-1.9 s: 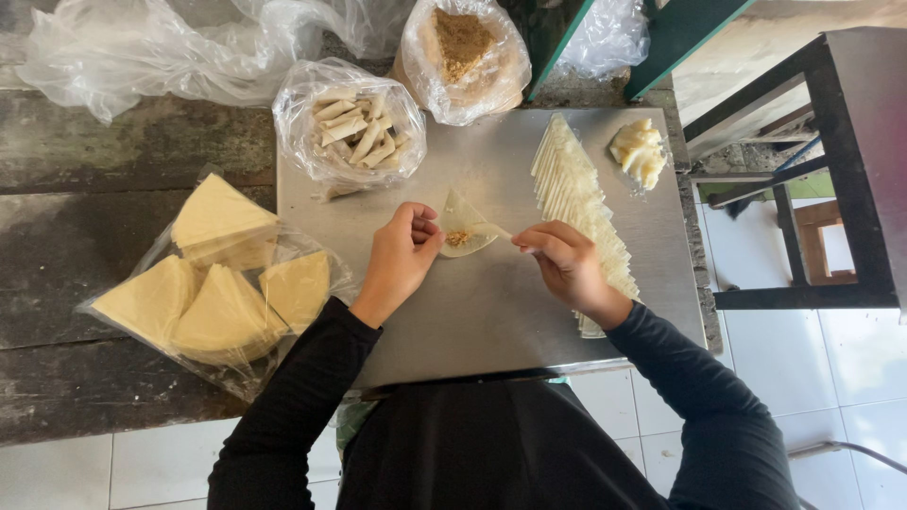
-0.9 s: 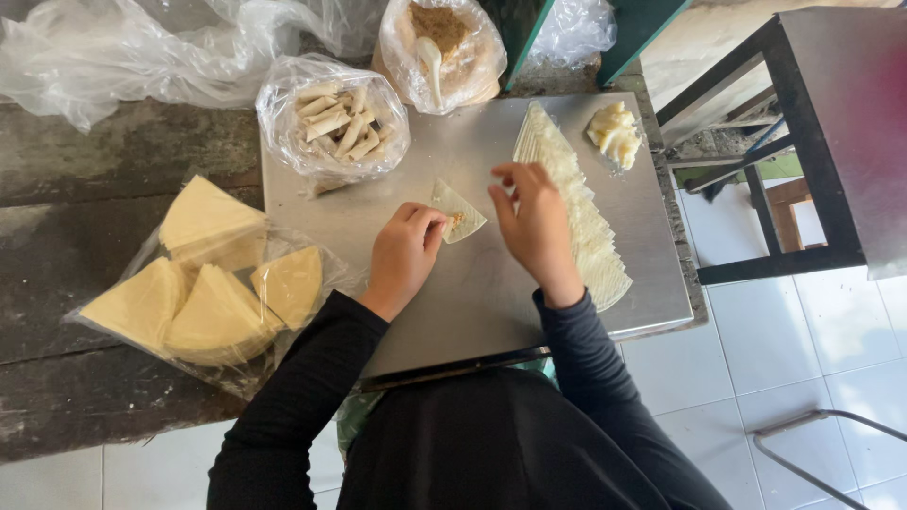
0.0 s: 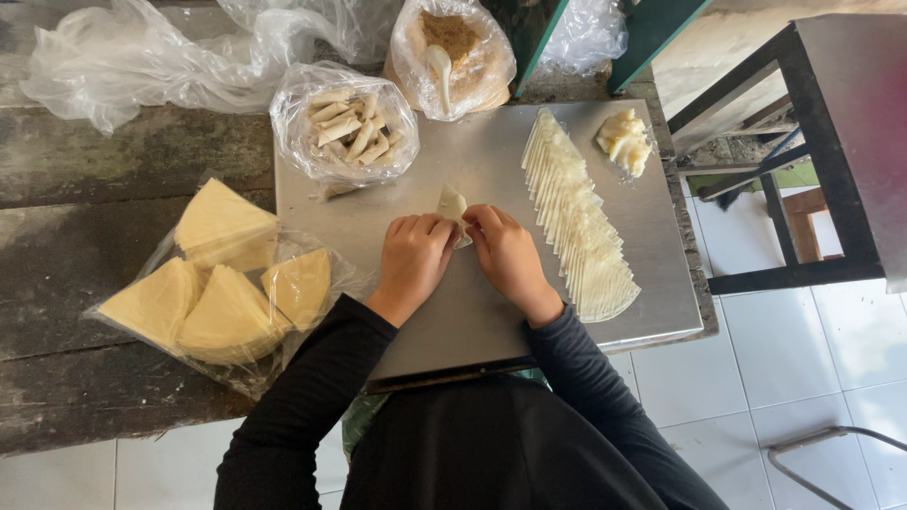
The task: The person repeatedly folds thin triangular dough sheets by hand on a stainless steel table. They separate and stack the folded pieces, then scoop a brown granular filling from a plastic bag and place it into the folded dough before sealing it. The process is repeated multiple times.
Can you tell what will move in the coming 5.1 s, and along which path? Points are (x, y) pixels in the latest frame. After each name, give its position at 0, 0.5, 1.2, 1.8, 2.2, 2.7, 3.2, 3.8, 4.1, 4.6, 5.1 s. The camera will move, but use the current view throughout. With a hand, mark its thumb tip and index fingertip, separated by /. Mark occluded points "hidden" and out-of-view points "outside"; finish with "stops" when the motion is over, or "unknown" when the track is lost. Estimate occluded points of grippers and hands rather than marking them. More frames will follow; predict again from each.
thin triangular dough sheet: (452, 215) (454, 213) (452, 211) (449, 204) (450, 205) (457, 216) (453, 188) (367, 113) hidden hidden hidden
thin triangular dough sheet: hidden hidden hidden hidden hidden hidden hidden (607, 295) (602, 295) (628, 255) (527, 138)
left hand: (455, 234)/(453, 230) (455, 244)/(453, 236) (447, 220)/(443, 217) (445, 215)/(439, 214) (446, 209)/(438, 210) (445, 220)/(438, 220) (443, 165)/(437, 166) (371, 112)/(352, 105) (549, 301)/(555, 286) (582, 325)/(589, 306) (488, 229)/(490, 217)
right hand: (471, 227)/(471, 216) (471, 236)/(459, 224) (454, 219)/(463, 209) (458, 211)/(463, 204) (460, 205)/(465, 201) (465, 214)/(471, 211) (462, 148)/(477, 148) (606, 269)/(612, 259) (594, 325)/(593, 310) (647, 234)/(641, 228) (532, 124)/(531, 119)

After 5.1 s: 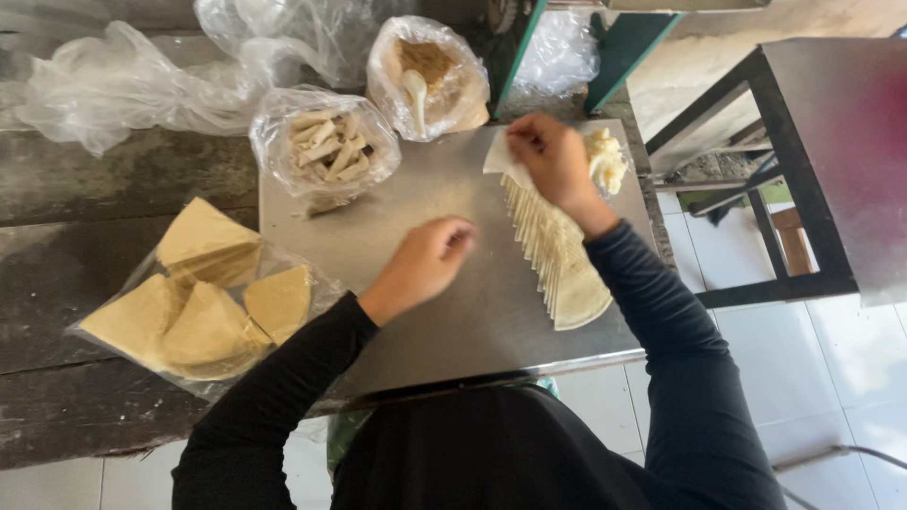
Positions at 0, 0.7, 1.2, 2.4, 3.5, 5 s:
small plastic spoon: (417, 93) (401, 81) (400, 83) (452, 60) (474, 221) (422, 83)
thin triangular dough sheet: (506, 156) (457, 204) stops
left hand: (469, 242)/(471, 231) (439, 212)/(427, 207) (437, 209)/(431, 199) (434, 212)/(430, 202) (437, 215)/(430, 203) (452, 233)/(450, 218)
right hand: (511, 143)/(511, 138) (411, 133)/(402, 101) (408, 91)/(405, 86) (501, 34)/(487, 40) (509, 241)/(492, 231) (483, 213)/(488, 204)

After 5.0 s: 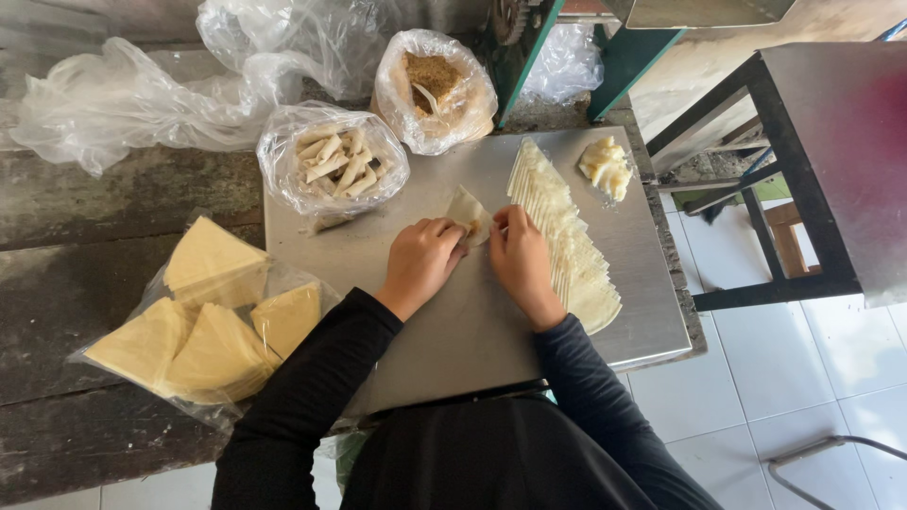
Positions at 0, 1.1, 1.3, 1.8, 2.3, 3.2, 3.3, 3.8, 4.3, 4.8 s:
thin triangular dough sheet: (469, 218) (464, 213) (467, 220) (469, 212) (465, 214) (463, 218) (469, 218) (476, 194) (323, 149) hidden
left hand: (465, 250)/(463, 236) (456, 223)/(456, 220) (460, 225)/(458, 226) (466, 222)/(450, 223) (462, 217)/(454, 216) (457, 210)/(452, 208) (456, 211)/(455, 208) (473, 200)/(467, 174) (333, 155)/(306, 160) (576, 348)/(587, 326)
right hand: (494, 228)/(499, 219) (464, 222)/(470, 220) (466, 228)/(479, 217) (471, 218)/(482, 215) (473, 214)/(477, 210) (476, 217)/(471, 214) (495, 231)/(474, 218) (528, 221)/(518, 158) (584, 315)/(584, 296) (613, 309)/(614, 305)

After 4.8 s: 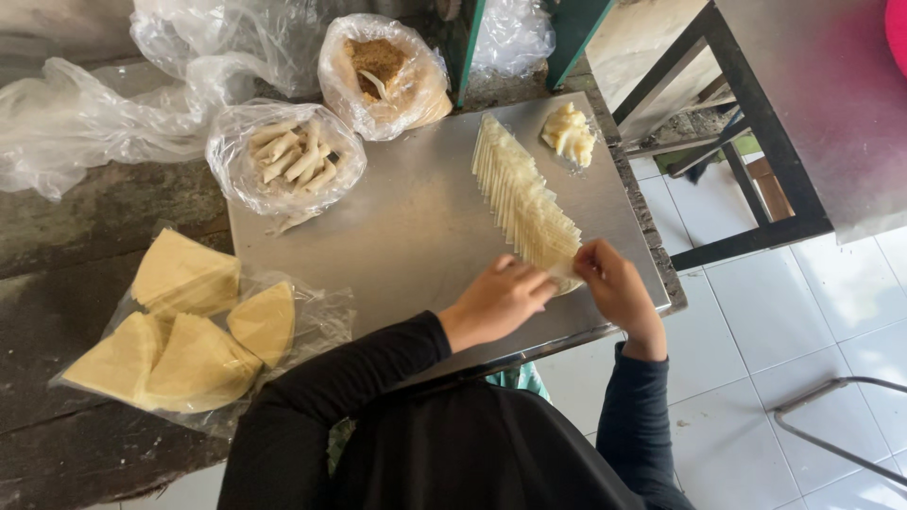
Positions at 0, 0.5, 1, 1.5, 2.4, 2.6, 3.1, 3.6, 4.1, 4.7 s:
small plastic spoon: (374, 84) (374, 84) (374, 84) (343, 70) (382, 50) (406, 60) (434, 201) (429, 219) (454, 157) (362, 62)
thin triangular dough sheet: (563, 271) (526, 176) (412, 187) (414, 198) stops
left hand: (544, 308)/(552, 285) (520, 324)/(531, 290) (379, 207)/(377, 198) (398, 212)/(388, 211) (393, 214)/(387, 204) (394, 216)/(388, 206) (393, 216)/(387, 205) (393, 215)/(388, 204) (390, 215)/(388, 201) (400, 217)/(392, 207)
right hand: (576, 266)/(577, 262) (531, 153)/(527, 144) (405, 213)/(404, 202) (358, 89)/(347, 74) (425, 35)/(410, 35) (464, 47)/(448, 49) (472, 193)/(461, 191) (463, 237)/(446, 227) (505, 158)/(490, 155) (404, 123)/(413, 84)

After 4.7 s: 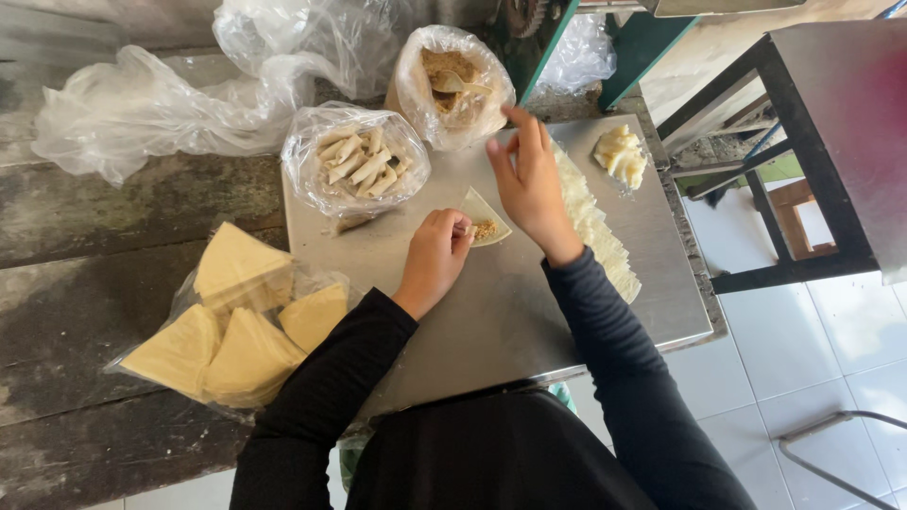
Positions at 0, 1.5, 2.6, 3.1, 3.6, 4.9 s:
thin triangular dough sheet: (483, 221) (477, 210) (475, 209) (475, 215) (474, 210) (479, 178)
left hand: (470, 234)/(464, 223) (474, 239)/(470, 232) (468, 221)/(466, 223) (477, 226)/(465, 222) (472, 216)/(464, 213) (474, 189)/(460, 187)
right hand: (493, 145)/(508, 109) (487, 237)/(481, 222) (484, 223)/(486, 218) (482, 224)/(488, 214) (484, 214)/(487, 205) (614, 240)/(598, 198)

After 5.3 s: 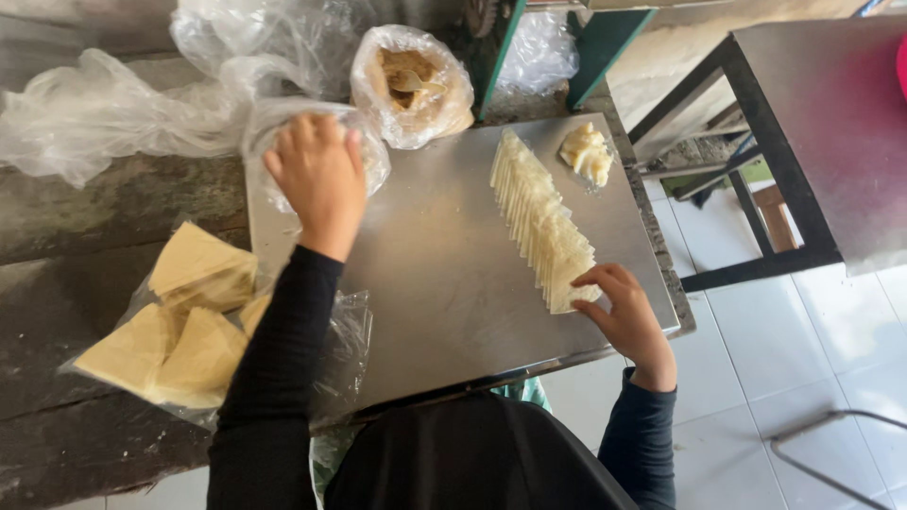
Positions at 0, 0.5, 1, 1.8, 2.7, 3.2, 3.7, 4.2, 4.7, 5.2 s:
small plastic spoon: (415, 82) (415, 82) (415, 82) (415, 82) (426, 68) (429, 66) (437, 68) (473, 221) (468, 239) (494, 176)
thin triangular dough sheet: (572, 285) (577, 287) (573, 275) (448, 209) (453, 223) stops
left hand: (356, 137)/(334, 128) (559, 306)/(556, 302) (562, 306)/(568, 281) (416, 213)/(416, 212) (432, 231)/(426, 215) (431, 233)/(426, 215) (429, 233)/(427, 216) (429, 232)/(427, 216) (430, 233)/(428, 215) (430, 225)/(429, 217)
right hand: (576, 304)/(576, 283) (568, 318)/(568, 289) (583, 275)/(580, 269) (447, 234)/(443, 229) (434, 52)/(434, 48) (453, 54)/(447, 56) (487, 62)/(477, 63) (516, 215)/(504, 214) (506, 256)/(490, 249) (547, 190)/(534, 183)

